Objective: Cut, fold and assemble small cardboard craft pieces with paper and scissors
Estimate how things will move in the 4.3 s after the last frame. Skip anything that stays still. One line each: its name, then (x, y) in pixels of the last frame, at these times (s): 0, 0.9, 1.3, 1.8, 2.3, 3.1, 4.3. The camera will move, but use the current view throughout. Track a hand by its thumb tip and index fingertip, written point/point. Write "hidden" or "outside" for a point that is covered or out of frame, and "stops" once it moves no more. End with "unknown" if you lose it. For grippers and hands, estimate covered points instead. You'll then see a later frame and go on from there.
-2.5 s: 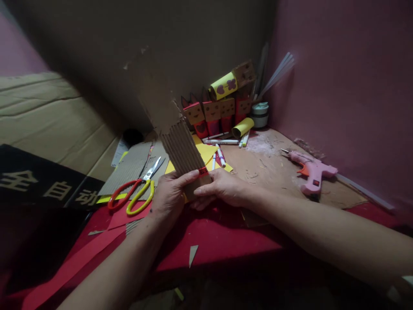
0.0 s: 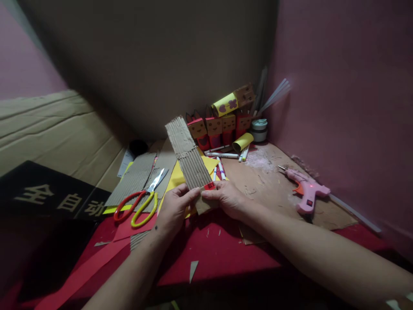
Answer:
long corrugated cardboard strip: (190, 164) (187, 165) (185, 161) (185, 162) (193, 155) (182, 155) (183, 160)
right hand: (199, 195)/(199, 191) (199, 194)/(197, 191) (200, 194)/(198, 191) (199, 190)/(198, 186) (212, 187)/(210, 182) (218, 198)/(214, 179) unknown

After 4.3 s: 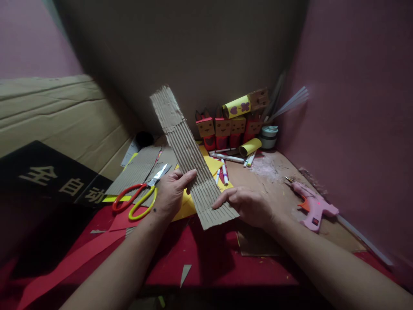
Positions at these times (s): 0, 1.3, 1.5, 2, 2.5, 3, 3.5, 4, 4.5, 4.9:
long corrugated cardboard strip: (188, 158) (197, 170) (200, 178) (197, 180) (197, 176) (199, 176) (200, 176) (199, 174) (193, 173) (197, 176)
left hand: (197, 172)/(195, 178) (208, 194)/(207, 181) (195, 200)/(189, 184) (196, 216)/(198, 210) (198, 209)/(201, 210) (205, 206)/(195, 210) (205, 204)/(197, 211) (207, 205)/(194, 208) (204, 205)/(190, 201) (208, 205)/(204, 202)

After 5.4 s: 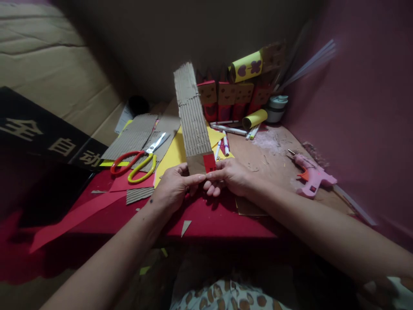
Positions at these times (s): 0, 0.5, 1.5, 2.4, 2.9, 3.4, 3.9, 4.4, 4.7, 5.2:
long corrugated cardboard strip: (194, 125) (196, 134) (199, 142) (200, 145) (203, 148) (203, 145) (207, 143) (209, 131) (204, 121) (207, 126)
left hand: (207, 176)/(202, 175) (208, 173)/(202, 180) (206, 176)/(202, 186) (208, 177)/(205, 184) (209, 180)/(204, 187) (214, 185)/(208, 192) (222, 182)/(219, 191) (224, 187)/(219, 192) (205, 182)/(198, 190) (213, 193)/(210, 207)
right hand: (202, 178)/(203, 179) (200, 175)/(203, 184) (201, 176)/(204, 180) (205, 177)/(204, 179) (205, 162)/(206, 165) (204, 161)/(204, 161) (209, 156)/(203, 157) (210, 163)/(199, 162) (208, 164)/(199, 160) (212, 164)/(204, 161)

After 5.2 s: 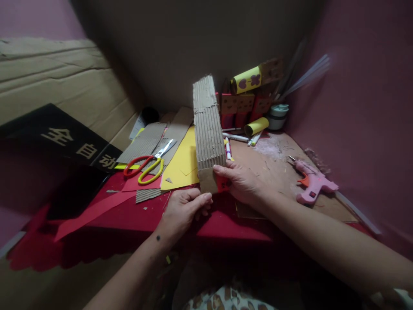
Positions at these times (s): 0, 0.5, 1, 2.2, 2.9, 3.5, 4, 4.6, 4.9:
long corrugated cardboard strip: (208, 133) (198, 125) (196, 132) (206, 146) (206, 142) (202, 132) (203, 96) (255, 115) (246, 112)
left hand: (213, 194)/(210, 208) (208, 173)/(205, 177) (210, 174)/(204, 179) (207, 177)/(209, 172) (209, 175)/(210, 170) (211, 177)/(208, 169) (215, 177)/(215, 168) (211, 185)/(217, 171) (210, 171)/(214, 171)
right hand: (212, 167)/(205, 165) (212, 173)/(204, 170) (209, 179)/(208, 191) (214, 171)/(208, 169) (211, 174)/(205, 169) (216, 177)/(209, 169) (217, 176)/(212, 167) (216, 167)/(216, 165) (221, 168)/(214, 167)

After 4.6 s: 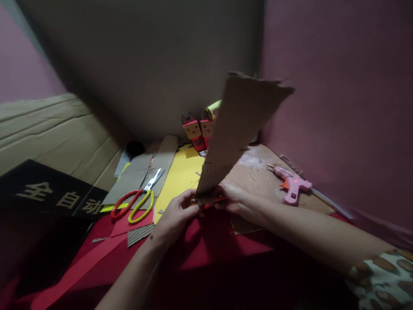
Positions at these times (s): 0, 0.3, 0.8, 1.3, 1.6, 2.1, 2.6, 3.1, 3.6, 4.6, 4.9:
long corrugated cardboard strip: (231, 138) (222, 137) (195, 142) (199, 159) (204, 163) (202, 166) (199, 164) (203, 160) (198, 151) (188, 163) (183, 160)
left hand: (205, 208)/(208, 193) (202, 194)/(205, 194) (206, 192)/(206, 189) (204, 179)/(205, 181) (202, 179)/(204, 188) (193, 177)/(199, 181) (198, 182)/(201, 182) (209, 194)/(205, 181) (202, 184)/(201, 190) (206, 186)/(204, 184) (204, 186)/(203, 184)
right hand: (207, 188)/(207, 187) (212, 189)/(205, 189) (205, 188)/(200, 182) (203, 185)/(200, 181) (206, 181)/(206, 180) (211, 179)/(206, 179) (210, 182)/(205, 179) (209, 182)/(203, 177) (206, 185)/(201, 183) (202, 219)/(195, 204) (199, 212)/(195, 207)

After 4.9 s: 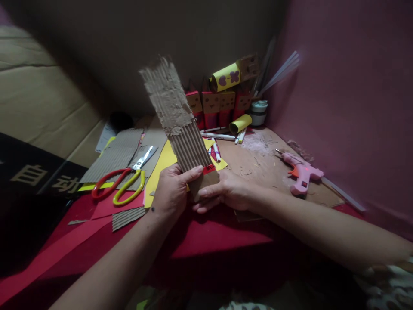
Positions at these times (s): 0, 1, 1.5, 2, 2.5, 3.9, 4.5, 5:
long corrugated cardboard strip: (181, 133) (180, 135) (196, 136) (194, 143) (196, 145) (197, 138) (191, 135) (194, 131)
left hand: (206, 167)/(204, 166) (203, 164)/(201, 164) (208, 173)/(198, 188) (206, 176)/(198, 187) (209, 175)/(203, 184) (206, 165)/(202, 169) (204, 164)/(200, 168) (208, 170)/(207, 165)
right hand: (199, 198)/(193, 191) (198, 197)/(195, 188) (206, 175)/(202, 173) (208, 175)/(214, 171) (206, 181)/(201, 170) (204, 175)/(201, 173) (202, 180)/(201, 185) (209, 165)/(208, 170)

